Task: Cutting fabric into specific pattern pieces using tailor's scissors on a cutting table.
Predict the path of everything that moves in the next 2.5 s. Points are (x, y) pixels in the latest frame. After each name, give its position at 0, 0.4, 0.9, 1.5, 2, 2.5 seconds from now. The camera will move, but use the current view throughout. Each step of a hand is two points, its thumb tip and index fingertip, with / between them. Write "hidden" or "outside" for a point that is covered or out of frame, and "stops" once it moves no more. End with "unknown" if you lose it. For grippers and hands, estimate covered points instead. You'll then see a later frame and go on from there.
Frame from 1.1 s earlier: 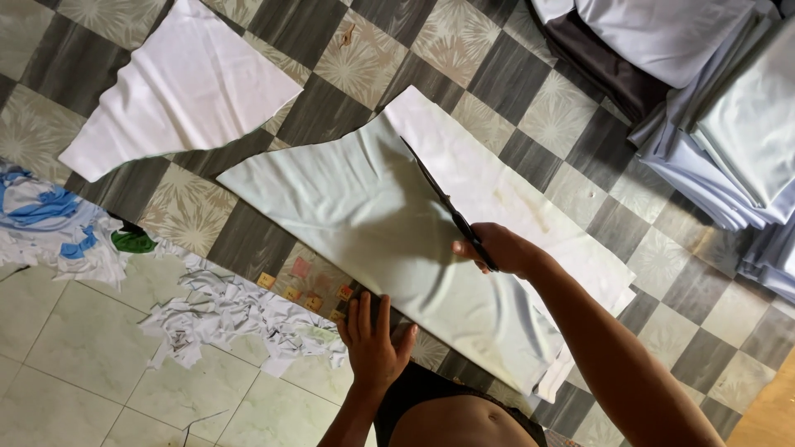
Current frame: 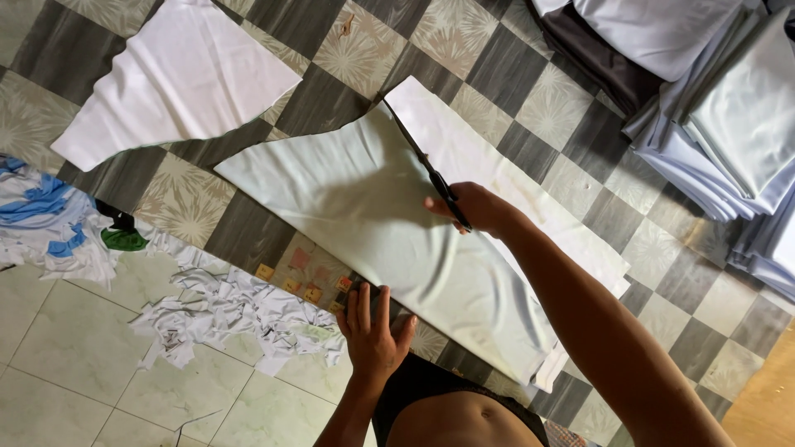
black tailor's scissors: (436, 180) (436, 175) (450, 197) (443, 181) (516, 204) (631, 257)
pale gray-green fabric panel: (388, 226) (388, 226) (388, 226) (388, 226) (402, 236) (378, 205)
long white fabric offcut: (528, 205) (528, 205) (528, 205) (528, 205) (550, 270) (622, 309)
left hand: (413, 318)/(386, 290) (418, 321)/(391, 292) (539, 383)/(539, 356) (544, 388)/(540, 369) (541, 377)/(537, 375) (484, 312)/(483, 300)
right hand: (424, 204)/(457, 216) (422, 199)/(452, 209) (425, 203)/(459, 209) (419, 189)/(452, 198) (498, 224)/(519, 220) (611, 291)/(633, 285)

